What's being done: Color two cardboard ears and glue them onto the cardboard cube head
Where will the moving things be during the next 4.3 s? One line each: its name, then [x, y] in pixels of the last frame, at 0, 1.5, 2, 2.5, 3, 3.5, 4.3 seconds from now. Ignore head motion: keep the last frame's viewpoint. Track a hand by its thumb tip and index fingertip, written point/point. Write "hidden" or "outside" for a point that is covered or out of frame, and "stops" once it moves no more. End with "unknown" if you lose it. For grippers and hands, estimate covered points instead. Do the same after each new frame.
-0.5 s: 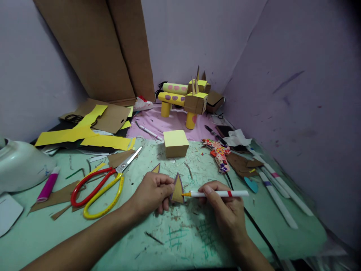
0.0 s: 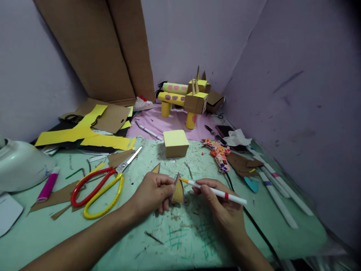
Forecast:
white marker with yellow tip and red band: [214, 191] [209, 200] [209, 200] [211, 197] [212, 197] [211, 200] [213, 195]
right hand: [201, 187]/[194, 186] [196, 193]/[191, 203] [197, 195]/[191, 203] [199, 192]/[192, 199] [199, 192]/[193, 198] [198, 193]/[193, 203] [202, 189]/[195, 194]

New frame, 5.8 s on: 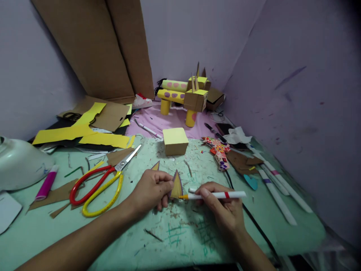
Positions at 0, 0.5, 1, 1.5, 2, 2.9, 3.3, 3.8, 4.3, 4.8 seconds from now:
right hand: [201, 189]/[196, 200] [199, 190]/[195, 202] [201, 188]/[195, 197] [202, 186]/[196, 189] [205, 188]/[197, 195] [203, 190]/[198, 201] [201, 186]/[194, 191] [204, 188]/[197, 195] [203, 189]/[197, 199] [204, 189]/[199, 200]

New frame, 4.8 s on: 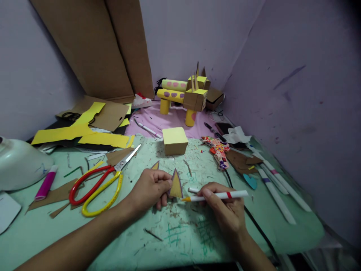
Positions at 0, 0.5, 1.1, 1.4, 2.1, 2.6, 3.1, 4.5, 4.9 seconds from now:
white marker with yellow tip and red band: [215, 196] [214, 197] [210, 197] [211, 196] [207, 197] [207, 200] [208, 199] [211, 191] [212, 193]
right hand: [204, 189]/[198, 200] [202, 190]/[197, 200] [199, 191]/[193, 200] [200, 191]/[193, 199] [195, 194]/[189, 198] [195, 195]/[189, 202] [195, 196]/[188, 199] [201, 188]/[194, 185] [200, 188]/[192, 190]

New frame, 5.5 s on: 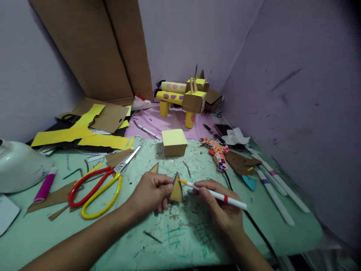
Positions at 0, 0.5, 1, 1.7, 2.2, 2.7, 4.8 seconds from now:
yellow triangular cardboard ear: [177, 190] [177, 190] [177, 188] [143, 151] [150, 159] [142, 161] [149, 168]
white marker with yellow tip and red band: [213, 193] [212, 193] [210, 198] [201, 170] [196, 173] [196, 173] [200, 177]
left hand: [174, 187]/[177, 194] [175, 186]/[177, 195] [175, 186]/[177, 194] [133, 149]/[131, 155] [144, 155]/[142, 162] [143, 153]/[143, 157] [152, 166]/[156, 169]
right hand: [201, 189]/[194, 188] [201, 189]/[193, 189] [198, 191]/[193, 200] [214, 184]/[190, 165] [210, 154]/[205, 151] [204, 154]/[204, 157] [187, 180]/[189, 186]

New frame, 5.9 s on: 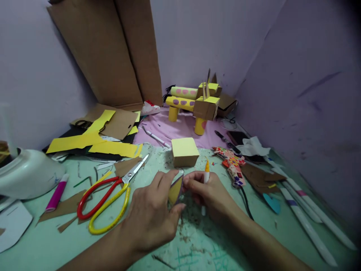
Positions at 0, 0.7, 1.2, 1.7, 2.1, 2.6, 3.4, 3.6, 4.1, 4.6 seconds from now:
yellow triangular cardboard ear: [175, 191] [177, 190] [182, 197] [171, 175] [175, 179] [177, 188] [174, 192] stops
white marker with yellow tip and red band: [205, 187] [207, 185] [209, 186] [214, 183] [256, 176] [225, 184] [212, 197] [208, 195] stops
left hand: [178, 203]/[180, 173] [180, 201]/[177, 168] [177, 203]/[175, 206] [170, 182]/[166, 186] [171, 186]/[169, 190] [172, 195]/[171, 199] [167, 197]/[168, 204] stops
right hand: [183, 182]/[183, 187] [186, 185]/[185, 188] [189, 188]/[187, 189] [206, 168]/[198, 161] [248, 171]/[223, 161] [204, 179]/[200, 181] [194, 193]/[193, 196] [190, 191]/[188, 194] [190, 191]/[187, 194] [190, 194]/[188, 197]

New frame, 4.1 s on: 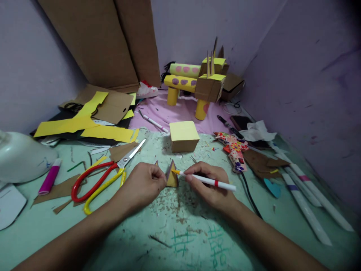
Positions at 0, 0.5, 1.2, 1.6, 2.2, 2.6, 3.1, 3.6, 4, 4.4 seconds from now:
white marker with yellow tip and red band: [204, 179] [205, 181] [206, 181] [208, 184] [206, 179] [204, 182] [204, 184] [203, 188] [202, 178] [204, 178]
right hand: [187, 176]/[185, 178] [187, 178]/[185, 182] [190, 177]/[187, 181] [191, 181]/[188, 186] [190, 176]/[186, 178] [187, 180]/[184, 182] [188, 180]/[184, 183] [186, 186]/[184, 192] [187, 175]/[183, 175] [189, 177]/[184, 178]

